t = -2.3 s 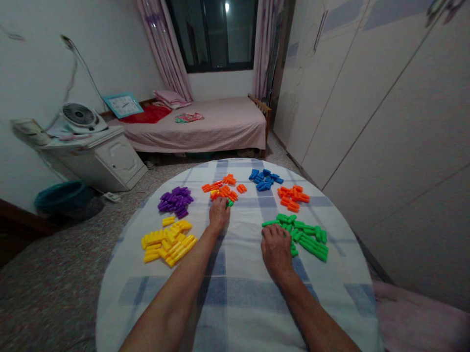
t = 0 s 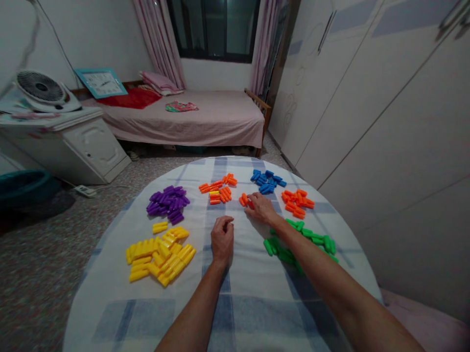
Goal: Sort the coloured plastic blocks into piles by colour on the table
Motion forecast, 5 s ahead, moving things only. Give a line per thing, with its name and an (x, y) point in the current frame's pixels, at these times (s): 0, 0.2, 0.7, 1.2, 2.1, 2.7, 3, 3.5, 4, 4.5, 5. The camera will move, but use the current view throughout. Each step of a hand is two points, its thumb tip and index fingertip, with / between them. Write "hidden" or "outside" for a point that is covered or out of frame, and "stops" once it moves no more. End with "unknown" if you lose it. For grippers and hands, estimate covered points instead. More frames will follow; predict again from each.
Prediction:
orange plastic block: (245, 200) (239, 204) (270, 207) (278, 206) stops
orange plastic blocks: (230, 180) (230, 180) (230, 180) (230, 180) (237, 195) (289, 194) (286, 192) hidden hidden hidden hidden
orange plastic blocks: (225, 195) (225, 195) (225, 195) (225, 195) (225, 195) (225, 195) (225, 195) (221, 199) (241, 206) (286, 198) hidden
right hand: (246, 207)/(246, 198) (238, 210)/(235, 196) (272, 209)/(268, 204) (242, 200)/(238, 188) (238, 200)/(239, 193) (290, 198)/(294, 193) (280, 192)/(283, 186) (214, 207)/(214, 193) (240, 210)/(238, 205) (283, 200)/(285, 192) (241, 235)/(234, 227)

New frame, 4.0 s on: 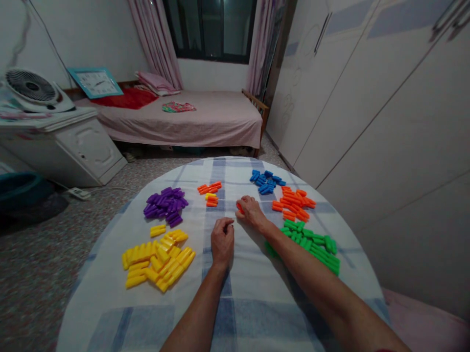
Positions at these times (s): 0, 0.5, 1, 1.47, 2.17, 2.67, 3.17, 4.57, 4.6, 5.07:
orange plastic blocks: (240, 207) (286, 199) hidden hidden hidden hidden hidden hidden hidden hidden
yellow plastic block: (211, 196) (211, 196) (211, 196) (211, 196) (212, 198) (201, 202) (169, 243) hidden hidden hidden
orange plastic block: (211, 202) (211, 202) (211, 202) (211, 202) (211, 202) (211, 202) (211, 202) (215, 203) (216, 203) (217, 194)
left hand: (230, 226)/(234, 222) (230, 228)/(235, 223) (228, 228)/(233, 223) (207, 207)/(214, 201) (214, 205)/(213, 199) (198, 210)/(202, 200) (180, 242)/(181, 232) (211, 221)/(208, 211) stops
right hand: (240, 212)/(238, 207) (282, 201)/(284, 192) (241, 237)/(234, 229) (240, 239)/(232, 239) (241, 240)/(233, 239) (241, 240)/(234, 239) (241, 239)/(233, 239) (219, 218)/(212, 193) (219, 217)/(210, 191) (214, 199)/(214, 186)

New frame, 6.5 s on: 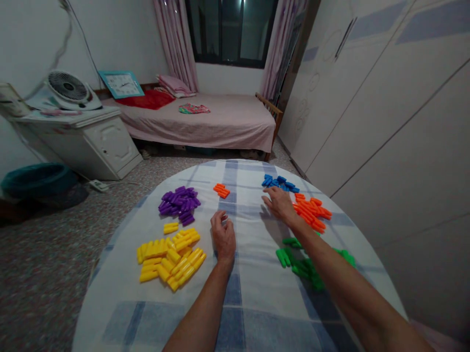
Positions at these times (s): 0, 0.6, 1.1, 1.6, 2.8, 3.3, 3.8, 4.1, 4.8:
orange plastic block: (222, 191) (224, 198) (238, 231) (256, 250) hidden hidden hidden hidden hidden
pile of yellow blocks: (171, 258) (171, 258) (171, 258) (171, 258) (177, 257) (193, 249) (236, 253) (238, 254) (235, 259)
pile of green blocks: (312, 264) (312, 264) (312, 264) (312, 264) (319, 259) (301, 256) (274, 252) (275, 250) (268, 245)
pile of orange blocks: (311, 211) (311, 211) (311, 211) (311, 211) (311, 211) (311, 211) (311, 211) (311, 211) (298, 212)
left hand: (227, 222)/(226, 212) (221, 217)/(218, 211) (228, 222)/(226, 211) (228, 221)/(228, 211) (181, 228)/(182, 221) (181, 236)/(183, 230) (230, 239)/(229, 228) (222, 240)/(220, 224) (176, 198)/(177, 193)
right hand: (263, 197)/(263, 192) (226, 202)/(224, 199) (237, 231)/(233, 228) (257, 249)/(253, 246) (351, 248)/(346, 239) (312, 243)/(311, 236) (281, 242)/(279, 229) (285, 246)/(283, 229) (310, 205)/(304, 202)

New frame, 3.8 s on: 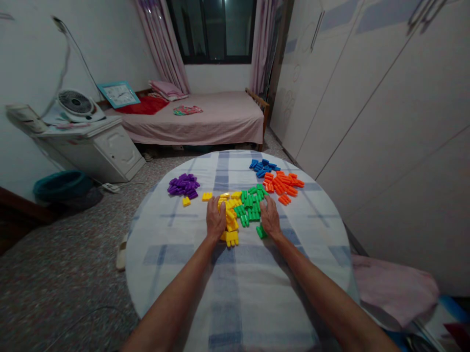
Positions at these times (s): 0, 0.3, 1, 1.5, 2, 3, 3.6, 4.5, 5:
pile of yellow blocks: (228, 216) (230, 216) (228, 219) (228, 219) (228, 219) (228, 219) (227, 221) (232, 244) (232, 245)
pile of green blocks: (251, 204) (251, 203) (248, 201) (248, 201) (248, 201) (248, 201) (245, 204) (251, 224) (255, 234)
pile of purple blocks: (184, 186) (184, 186) (188, 188) (211, 194) (212, 203) (215, 204) (215, 208) (227, 200) (223, 206)
pile of orange blocks: (283, 185) (283, 185) (280, 186) (265, 193) (257, 194) (257, 194) (262, 204) (262, 212) (265, 218)
pile of blue blocks: (264, 167) (264, 167) (264, 167) (264, 167) (264, 167) (252, 178) (247, 182) (244, 186) (245, 190)
left hand: (222, 204)/(222, 199) (216, 205)/(214, 196) (179, 182)/(180, 180) (210, 189)/(211, 185) (189, 177)/(190, 175) (223, 165)/(224, 167) (240, 171)/(244, 175) (235, 196)/(234, 191) (214, 220)/(207, 209)
right hand: (260, 203)/(261, 196) (263, 204)/(263, 195) (288, 179)/(285, 178) (266, 192)/(265, 189) unknown

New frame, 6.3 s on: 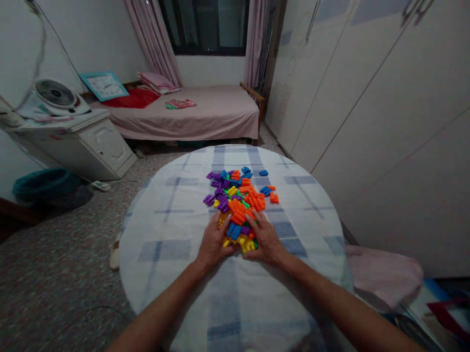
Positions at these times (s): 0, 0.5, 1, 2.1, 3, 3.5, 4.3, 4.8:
heap of mixed coloured blocks: (239, 205) (238, 195) (235, 201) (239, 206) (241, 205) (236, 207) (237, 211) (239, 215)
left hand: (236, 245)/(230, 216) (227, 190)/(224, 181) (218, 172)/(217, 169) (202, 210)/(204, 202) (236, 183)/(237, 178) (215, 174)/(216, 171) (236, 184)/(239, 182) (236, 244)/(233, 213)
right hand: (245, 254)/(247, 217) (242, 187)/(241, 178) (256, 168)/(257, 165) (278, 198)/(280, 192) (263, 187)/(256, 184) (253, 171)/(251, 168) (237, 181)/(234, 180) (246, 237)/(243, 212)

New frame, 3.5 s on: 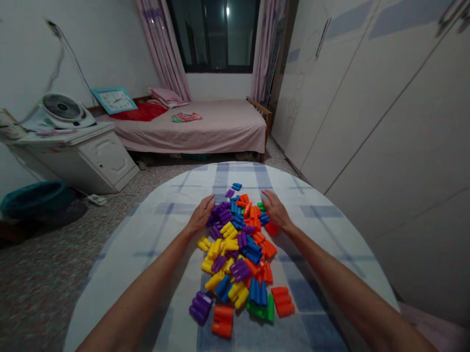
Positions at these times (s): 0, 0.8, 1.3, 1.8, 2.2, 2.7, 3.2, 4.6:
heap of mixed coloured blocks: (239, 250) (240, 262) (242, 264) (238, 240) (239, 239) (238, 240) (233, 243) (225, 237)
left hand: (215, 202)/(217, 196) (240, 219)/(244, 214) (238, 319)/(235, 266) (232, 278)/(220, 241) (228, 264)/(205, 242) (255, 309)/(253, 266) (270, 319)/(276, 289) (255, 260)/(260, 248)
right hand: (262, 199)/(258, 193) (241, 215)/(237, 211) (253, 314)/(249, 268) (242, 295)/(242, 258) (247, 274)/(267, 246) (277, 235)/(285, 223) unknown

